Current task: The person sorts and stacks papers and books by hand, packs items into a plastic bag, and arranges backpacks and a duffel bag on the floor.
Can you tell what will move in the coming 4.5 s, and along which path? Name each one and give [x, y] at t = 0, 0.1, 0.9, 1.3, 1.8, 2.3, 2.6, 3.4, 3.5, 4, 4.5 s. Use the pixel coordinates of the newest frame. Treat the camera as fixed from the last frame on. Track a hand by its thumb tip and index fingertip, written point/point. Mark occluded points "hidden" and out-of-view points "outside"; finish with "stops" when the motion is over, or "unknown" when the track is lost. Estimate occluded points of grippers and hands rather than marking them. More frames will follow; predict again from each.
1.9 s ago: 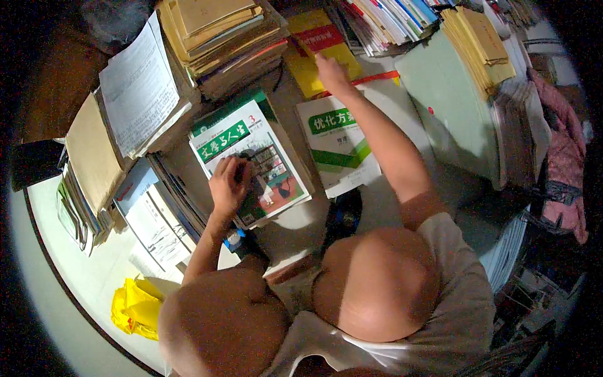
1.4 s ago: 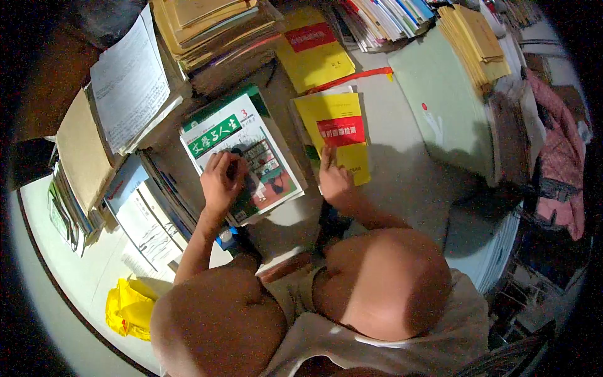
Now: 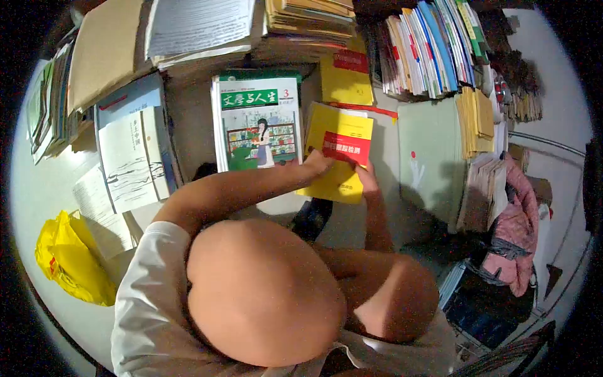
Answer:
yellow booklet with red label: [339, 153] [341, 154] [381, 176] [379, 162] [345, 163] [348, 161] [348, 161] hidden hidden hidden hidden
yellow booklet with red label: [347, 72] [347, 72] [347, 72] [347, 72] [347, 72] [349, 71] [352, 76] [345, 162] [343, 162] [348, 161] [348, 161]
left hand: [338, 161]/[335, 156] [340, 158]/[335, 152] [352, 168]/[344, 156] [355, 160]/[350, 149] [316, 119]/[309, 114] [331, 89]/[324, 82] [339, 89]/[336, 77] [329, 188]/[330, 179] [325, 181]/[328, 173] [332, 97]/[331, 94] [327, 94]/[328, 93]
right hand: [353, 162]/[356, 154] [356, 162]/[360, 154] [370, 178]/[374, 172] [373, 173]/[376, 166] [357, 164]/[360, 160] [379, 109]/[387, 104] [377, 105]/[383, 103] [360, 184]/[360, 180] [362, 183]/[362, 178] [382, 119]/[386, 114] [370, 95]/[378, 90]

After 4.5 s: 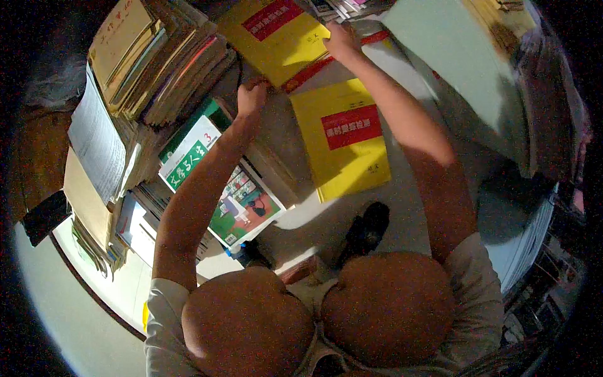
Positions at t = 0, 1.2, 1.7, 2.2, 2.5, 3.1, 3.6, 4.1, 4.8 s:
yellow booklet with red label: [277, 36] [315, 92] [350, 144] [342, 137] [342, 137] [342, 137] hidden hidden hidden
yellow booklet with red label: hidden [280, 36] [280, 36] [280, 36] [279, 36] [289, 38] [352, 127] [343, 138] [343, 138]
left hand: [263, 84]/[267, 79] [284, 97]/[278, 80] [320, 160]/[316, 146] [270, 91]/[267, 88] [263, 85]/[268, 82] [275, 74]/[270, 63] [316, 158]/[318, 140] [308, 157]/[303, 150] [262, 73]/[267, 71]
right hand: [323, 38]/[328, 25] [373, 124]/[373, 115] [386, 132]/[383, 126] [349, 56]/[352, 47] [332, 47]/[338, 38] [375, 35]/[359, 44] [386, 118]/[386, 102] [399, 118]/[399, 111] [329, 44]/[332, 36]

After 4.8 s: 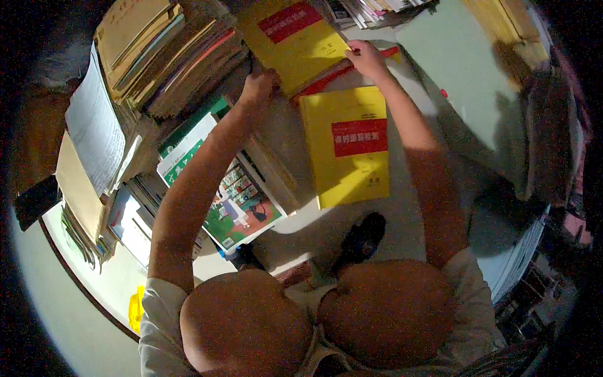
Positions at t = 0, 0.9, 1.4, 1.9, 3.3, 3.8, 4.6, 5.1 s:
yellow booklet with red label: [294, 40] [297, 38] [342, 93] [357, 146] [351, 146] hidden hidden hidden
yellow booklet with red label: hidden hidden [282, 44] [282, 44] [304, 40] [366, 151] [356, 145] [356, 145]
yellow booklet with red label: hidden hidden hidden hidden hidden [295, 42] [297, 37] [310, 49]
left hand: [274, 74]/[279, 73] [285, 68]/[281, 64] [314, 143]/[320, 124] [321, 168]/[322, 155] [274, 70]/[278, 66] [332, 169]/[339, 156] [271, 76]/[267, 77] [298, 87]/[296, 72]
right hand: [344, 52]/[346, 44] [346, 49]/[352, 46] [375, 86]/[371, 78] [400, 139]/[398, 132] [362, 65]/[366, 52] [403, 153]/[402, 139] [341, 57]/[344, 43] [368, 58]/[365, 55]

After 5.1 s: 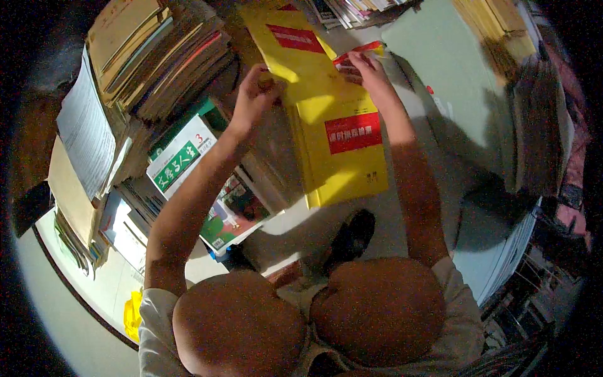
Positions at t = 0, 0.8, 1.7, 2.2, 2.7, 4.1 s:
yellow booklet with red label: [294, 49] [340, 146] [402, 205] [385, 160] [344, 154] [294, 50]
left hand: [283, 86]/[281, 72] [317, 144]/[302, 139] [353, 178]/[339, 151] [347, 162]/[336, 133] [326, 141]/[320, 137] [285, 64]/[279, 55]
right hand: [353, 57]/[351, 54] [359, 145]/[366, 135] [409, 168]/[398, 154] [410, 143]/[395, 136] [361, 134]/[361, 127] [326, 53]/[329, 51]

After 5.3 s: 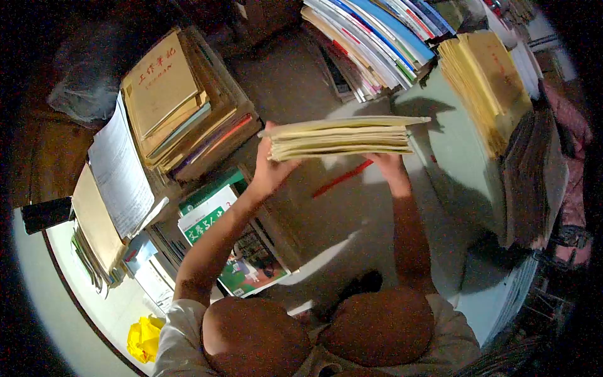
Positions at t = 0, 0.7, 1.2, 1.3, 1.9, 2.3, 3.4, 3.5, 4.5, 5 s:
yellow booklet with red label: [341, 151] [326, 145] [311, 100] [304, 100] [295, 95] [290, 89] [297, 95] stops
stack of magazines with illustrated cover: [237, 243] [237, 243] [237, 243] [237, 243] [237, 243] [237, 243] [228, 257] [227, 257] [225, 261] [222, 260]
left hand: [304, 155]/[292, 133] [306, 152]/[302, 138] [298, 130]/[299, 124] [288, 124]/[296, 122] [284, 120]/[297, 118] [289, 153]/[289, 147] [217, 279]/[201, 262] [212, 279]/[193, 264] [212, 268]/[187, 261] [214, 270]/[192, 252]
right hand: [362, 154]/[365, 134] [345, 151]/[348, 135] [339, 123]/[339, 116] [331, 112]/[334, 100] [330, 117]/[332, 114] [323, 102]/[333, 100] [250, 233]/[257, 220] [253, 235]/[260, 220] [254, 245]/[256, 231] [247, 248]/[251, 227]

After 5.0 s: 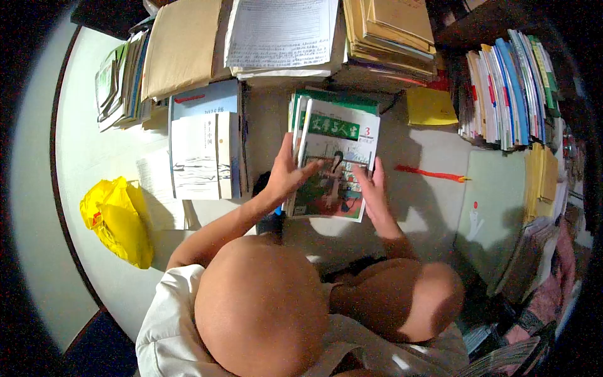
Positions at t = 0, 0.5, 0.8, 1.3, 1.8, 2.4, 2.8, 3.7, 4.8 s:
stack of magazines with illustrated cover: [336, 161] [369, 185] [368, 163] [421, 214] [419, 217] [424, 216] stops
stack of green and white textbooks: [341, 98] [341, 98] [341, 98] [341, 98] [341, 98] [329, 152] [339, 155] [349, 155] [358, 177]
left hand: [321, 165]/[306, 134] [329, 188]/[317, 164] [328, 188]/[321, 163] [398, 222]/[404, 212] [368, 171]/[375, 163] [311, 156]/[297, 146] [315, 158]/[297, 138] [332, 150]/[313, 140] [317, 190]/[317, 166]
right hand: [356, 168]/[365, 154] [365, 183]/[375, 167] [365, 186]/[382, 164] [435, 217]/[433, 212] [436, 218]/[441, 216] [361, 168]/[371, 161] [361, 169]/[369, 159] [369, 169]/[370, 162] [388, 196]/[388, 167]

